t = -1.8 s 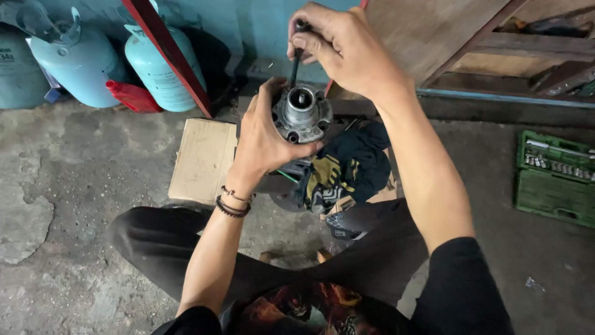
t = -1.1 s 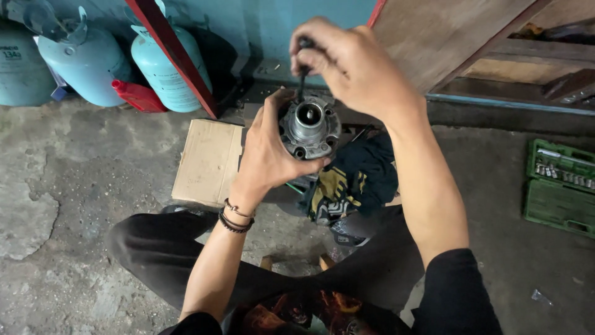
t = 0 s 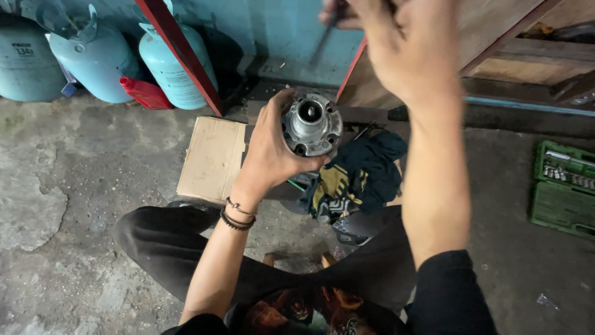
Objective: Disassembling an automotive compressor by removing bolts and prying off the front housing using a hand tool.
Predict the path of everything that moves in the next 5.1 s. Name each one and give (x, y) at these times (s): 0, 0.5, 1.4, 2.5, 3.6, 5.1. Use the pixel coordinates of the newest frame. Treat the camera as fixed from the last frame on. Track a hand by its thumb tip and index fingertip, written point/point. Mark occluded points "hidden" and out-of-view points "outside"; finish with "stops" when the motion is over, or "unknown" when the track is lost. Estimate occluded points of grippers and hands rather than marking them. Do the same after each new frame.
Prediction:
long black bolt: (326, 33) (352, 79) (335, 94) (337, 103) (330, 107) (330, 107)
black and yellow cloth: (357, 177) (357, 177) (357, 177) (357, 177) (357, 177) (381, 166)
left hand: (326, 160)/(290, 93) (324, 163)/(297, 96) (327, 164)/(299, 95) (329, 165)/(296, 94) (310, 216)/(298, 213) (382, 185)/(377, 174)
right hand: outside (355, 59)/(356, 48) (330, 99)/(325, 88) (339, 103)/(334, 92) (347, 198)/(348, 166) (393, 183)/(391, 182)

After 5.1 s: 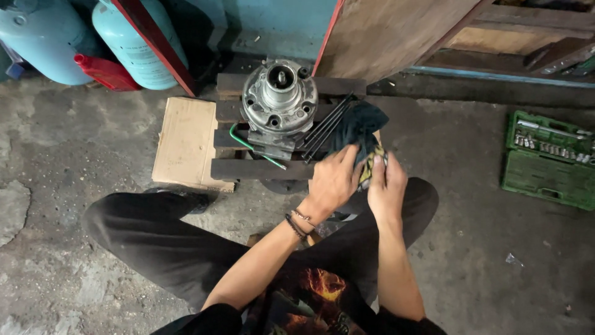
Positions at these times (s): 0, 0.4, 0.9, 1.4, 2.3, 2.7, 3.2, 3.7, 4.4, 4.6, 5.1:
long black bolt: hidden hidden hidden hidden (367, 25) outside (295, 11) (289, 15) (282, 34) (281, 30) (296, 33)
black and yellow cloth: (361, 141) (358, 143) (353, 152) (354, 149) (356, 142) (359, 140) (358, 144) (359, 141) (361, 141) stops
left hand: (363, 162)/(357, 151) (369, 156)/(357, 157) (368, 155)/(356, 148) (367, 152)/(355, 149) (368, 145)/(351, 148) (369, 144)/(354, 148) (364, 144)/(353, 144) stops
right hand: (374, 160)/(372, 159) (367, 123)/(378, 125) (319, 129)/(327, 115) (327, 123)/(331, 109) (370, 15)/outside outside outside (291, 4)/outside (281, 38)/(281, 20) (283, 32)/(286, 18) (295, 42)/(292, 31)

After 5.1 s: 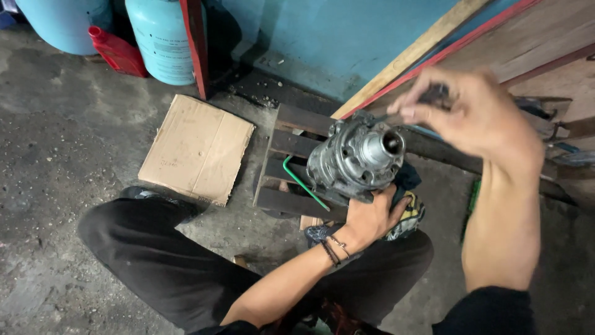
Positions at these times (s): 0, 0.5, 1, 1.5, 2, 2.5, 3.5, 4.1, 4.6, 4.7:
long black bolt: (409, 107) (398, 92) (394, 92) (395, 97) (468, 140) (433, 147) (490, 121) (412, 84) (398, 96) (397, 100)
right hand: (404, 113)/(406, 105) (387, 98)/(396, 87) (382, 91)/(398, 83) (384, 100)/(389, 85) (465, 133)/(493, 121) (419, 146)/(440, 135) (480, 105)/(522, 107) (408, 78)/(431, 65) (388, 97)/(403, 84) (385, 104)/(402, 93)

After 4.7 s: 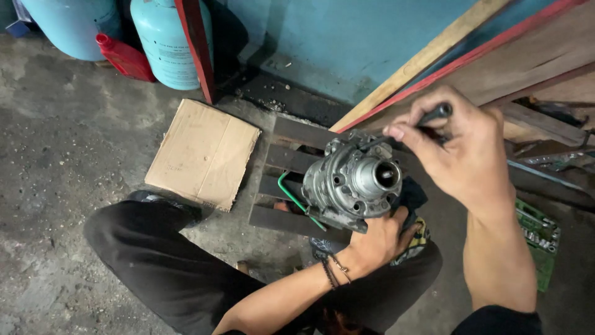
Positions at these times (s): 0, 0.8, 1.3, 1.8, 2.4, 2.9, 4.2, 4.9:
long black bolt: (405, 128) (399, 128) (402, 126) (402, 119) (400, 132) (403, 130) (389, 143) (407, 137)
black and yellow cloth: (411, 216) (411, 218) (409, 219) (406, 216) (408, 216) (398, 212) (404, 227) (404, 227)
silver compressor front housing: (368, 180) (368, 180) (368, 180) (368, 180) (368, 180) (368, 180) (365, 172) (360, 169)
left hand: (416, 224)/(400, 217) (416, 223)/(399, 217) (415, 222)/(399, 217) (411, 221)/(397, 215) (416, 197)/(418, 170) (406, 265)/(420, 228) (371, 206)/(356, 135) (369, 203)/(344, 136)
right hand: (393, 132)/(411, 122) (387, 129)/(396, 116) (388, 131)/(399, 127) (387, 124)/(400, 123) (389, 131)/(389, 115) (401, 122)/(390, 120) (418, 95)/(408, 120) (400, 106)/(412, 120)

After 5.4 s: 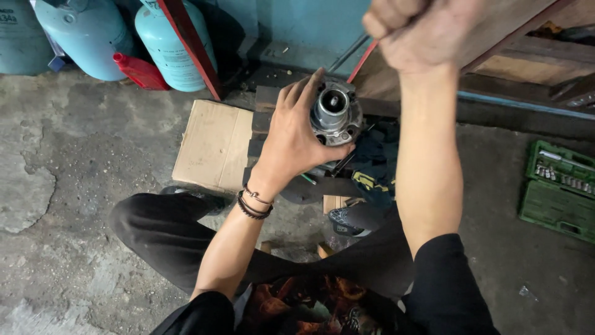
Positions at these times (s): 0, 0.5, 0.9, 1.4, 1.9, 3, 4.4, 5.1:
long black bolt: hidden hidden (357, 92) (379, 60) (482, 59) hidden hidden hidden
long black bolt: (350, 52) (358, 54) (365, 55) (373, 56) (469, 60) hidden hidden hidden
silver compressor front housing: (333, 114) (331, 120) (332, 114) (334, 110) (334, 111) (334, 118) (338, 117) (354, 92)
left hand: (347, 147)/(319, 68) (344, 153)/(320, 81) (347, 161)/(314, 79) (354, 153)/(314, 71) (349, 141)/(322, 80) (350, 151)/(324, 95) (369, 132)/(351, 92) (386, 82)/(376, 69)
right hand: outside/(432, 11) (388, 64)/(386, 70) (360, 101)/(359, 95) (391, 17)/(396, 4) (540, 29)/(536, 10) (353, 155)/(360, 132) (329, 159)/(350, 126) (332, 159)/(352, 128)

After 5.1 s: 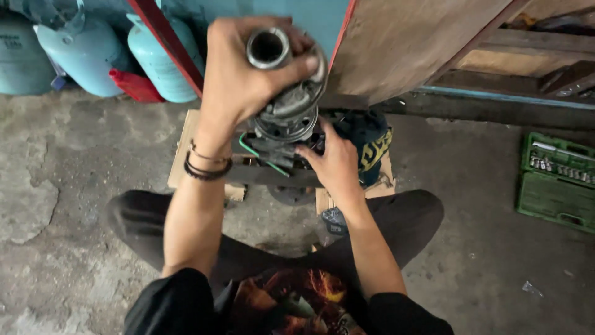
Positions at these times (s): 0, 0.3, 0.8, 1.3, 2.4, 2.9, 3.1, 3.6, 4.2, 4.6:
long black bolt: hidden hidden hidden (370, 128) (322, 136) (318, 137) (318, 138) (316, 132) (344, 126) (391, 152)
long black bolt: hidden hidden hidden (367, 119) (318, 128) (314, 129) (314, 131) (311, 126) (340, 116) (391, 141)
silver compressor front housing: (282, 74) (249, 92) (203, 160) (208, 169) (208, 170) (210, 173) (210, 173) (213, 171) (183, 152) (223, 106)
left hand: (313, 64)/(302, 52) (275, 77)/(259, 74) (221, 159)/(223, 133) (224, 174)/(231, 149) (220, 178)/(239, 146) (223, 181)/(242, 149) (222, 182)/(241, 149) (222, 181)/(243, 147) (201, 170)/(204, 143) (242, 129)/(248, 100)
right hand: (299, 150)/(317, 119) (297, 148)/(315, 119) (319, 148)/(322, 121) (347, 130)/(341, 116) (300, 144)/(292, 121) (297, 148)/(286, 121) (297, 148)/(287, 120) (296, 143)/(285, 115) (320, 130)/(312, 100) (366, 147)/(360, 129)

